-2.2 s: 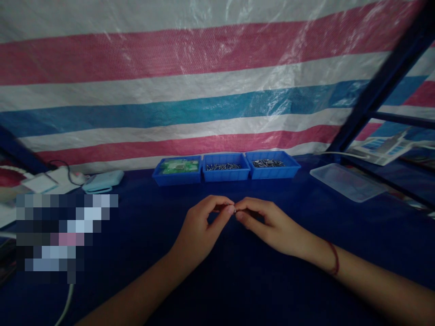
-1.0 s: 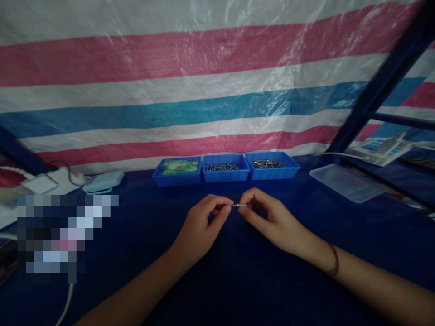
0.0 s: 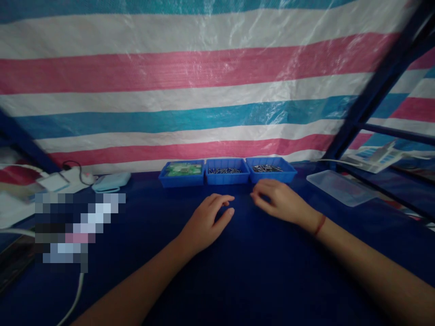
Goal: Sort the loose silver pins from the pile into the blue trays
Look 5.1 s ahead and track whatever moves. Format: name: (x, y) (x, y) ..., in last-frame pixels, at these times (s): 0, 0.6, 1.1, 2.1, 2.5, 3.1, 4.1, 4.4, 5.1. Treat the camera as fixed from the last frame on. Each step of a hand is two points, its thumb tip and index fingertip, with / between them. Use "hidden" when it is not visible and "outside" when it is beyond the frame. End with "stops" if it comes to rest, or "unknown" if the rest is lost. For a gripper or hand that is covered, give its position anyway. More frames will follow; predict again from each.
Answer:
blue plastic tray: (183, 175) (183, 175) (183, 175) (181, 190) (184, 198) (225, 208) (247, 198) (258, 197) (293, 174)
bunch of small green bags: (184, 168) (184, 168) (184, 168) (185, 186) (190, 191) (223, 203) (231, 223) (236, 217) (256, 220)
left hand: (232, 210)/(236, 200) (251, 241)/(254, 216) (251, 240)/(252, 216) (200, 197)/(199, 191) (192, 196)/(186, 182) (229, 226)/(220, 184) (253, 235)/(234, 184) (248, 229)/(232, 186) (244, 220)/(241, 197)
right hand: (254, 195)/(257, 200) (228, 265)/(213, 247) (229, 262)/(215, 247) (232, 265)/(215, 229) (228, 241)/(222, 204) (241, 230)/(235, 183) (248, 218)/(246, 168) (255, 210)/(254, 161) unknown

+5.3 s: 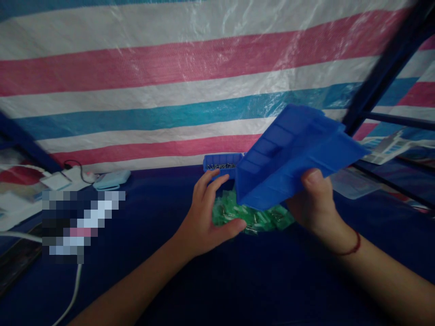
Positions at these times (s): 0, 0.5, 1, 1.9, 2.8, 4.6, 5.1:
blue plastic tray: (296, 156) (195, 149) (178, 170) stops
blue plastic tray: (224, 165) (224, 165) (224, 165) (224, 165) (224, 165) (310, 212) (313, 203)
bunch of small green bags: (249, 216) (232, 215) (225, 217) (242, 212) (231, 221) (230, 211) (222, 210)
bunch of silver pins: (223, 166) (223, 166) (223, 166) (223, 166) (223, 166) (303, 209) (306, 199)
left hand: (243, 219)/(232, 180) (178, 170)/(183, 159) (161, 178)/(167, 175) (218, 213)/(225, 197) (230, 216)/(228, 190) (231, 220)/(240, 201) (213, 193)/(213, 186)
right hand: (301, 172)/(287, 142) (242, 219)/(235, 177) (235, 238)/(226, 190) (243, 192)/(238, 177) (230, 198)/(228, 188) (329, 232)/(333, 209) (329, 213)/(335, 181)

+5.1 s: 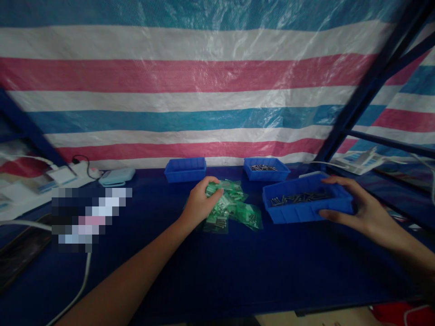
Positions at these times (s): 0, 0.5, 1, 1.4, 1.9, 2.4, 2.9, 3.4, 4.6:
blue plastic tray: (304, 200) (266, 194) (239, 195) (236, 194) (248, 191) (258, 150) (232, 152) (222, 165) (226, 167)
bunch of small green bags: (228, 205) (220, 206) (219, 222) (220, 227) (220, 227) (220, 227) (220, 227) (220, 227) (226, 212)
bunch of silver pins: (299, 197) (249, 200) (245, 203) (241, 205) (237, 209) (237, 209) (237, 209) (237, 209) (238, 205)
left hand: (220, 190)/(219, 185) (215, 186)/(213, 180) (228, 201)/(230, 184) (231, 208)/(233, 192) (231, 205)/(230, 196) (231, 205)/(230, 196) (202, 182)/(203, 170) (190, 180)/(187, 168) (229, 210)/(231, 195)
right hand: (317, 208)/(322, 183) (273, 196)/(264, 166) (238, 198)/(221, 170) (231, 197)/(215, 176) (242, 189)/(227, 172) (256, 148)/(252, 109) (236, 160)/(237, 139) (235, 168)/(236, 166) (239, 205)/(235, 201)

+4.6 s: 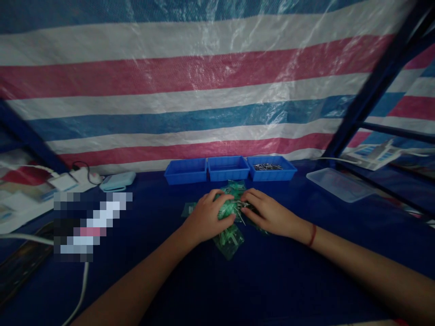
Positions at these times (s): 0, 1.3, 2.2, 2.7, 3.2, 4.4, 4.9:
blue plastic tray: (272, 168) (271, 168) (284, 177) (277, 180) (270, 177) (264, 171) (252, 170)
bunch of silver pins: (268, 167) (268, 166) (281, 180) (267, 194) (258, 195) (242, 210) (242, 210)
left hand: (233, 214)/(234, 198) (246, 220)/(245, 199) (240, 236)/(235, 196) (243, 235)/(235, 195) unknown
right hand: (243, 209)/(238, 205) (288, 159)/(293, 154) (306, 161)/(314, 164) (287, 186)/(283, 147) (270, 185)/(265, 155) (262, 176)/(261, 151) (246, 180)/(249, 148)

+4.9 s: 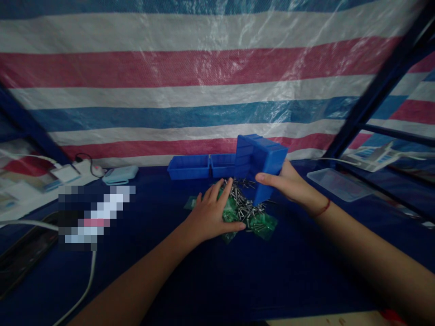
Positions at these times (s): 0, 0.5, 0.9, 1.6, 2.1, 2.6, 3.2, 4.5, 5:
blue plastic tray: (260, 165) (238, 165) (233, 167) (294, 152) (276, 159) (268, 161) (268, 162) (273, 162) (273, 162)
left hand: (245, 227)/(232, 179) (240, 215)/(232, 186) (239, 214)/(237, 191) (239, 211)/(240, 192) (240, 212)/(240, 191) (243, 213)/(239, 191) (196, 175)/(193, 164) (225, 190)/(228, 185) (230, 219)/(226, 185)
right hand: (253, 175)/(255, 144) (235, 194)/(237, 138) (236, 201)/(229, 141) (301, 139)/(306, 136) (281, 163)/(282, 164) (271, 165)/(265, 161) (275, 166)/(266, 164) (245, 179)/(244, 177) (239, 223)/(229, 190)

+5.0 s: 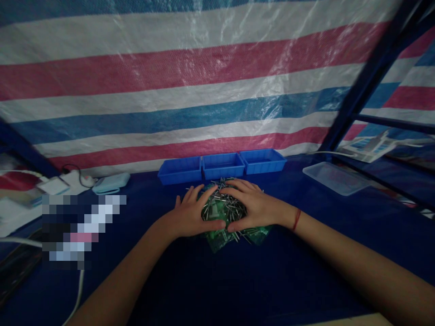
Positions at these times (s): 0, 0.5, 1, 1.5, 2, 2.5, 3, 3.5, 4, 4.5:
bunch of silver pins: (230, 205) (229, 197) (227, 196) (225, 194) (227, 182) stops
small green bag of parts: hidden hidden hidden hidden (208, 205) (229, 191) (232, 210) (225, 193) (234, 205) (183, 160)
left hand: (222, 224)/(217, 188) (222, 209)/(222, 182) (212, 222)/(208, 186) (212, 201)/(208, 191) (202, 194)/(203, 199) (230, 188)/(234, 188) (213, 175)/(234, 190) (230, 192)/(228, 191) (230, 187)/(236, 192) (187, 159)/(183, 158)
right hand: (230, 228)/(220, 193) (237, 201)/(223, 193) (229, 206)/(221, 189) (226, 203)/(223, 189) (236, 200)/(231, 199) (233, 202)/(234, 208) (247, 208)/(234, 204) (236, 201)/(231, 197) (248, 196)/(237, 197) (237, 200)/(233, 181)

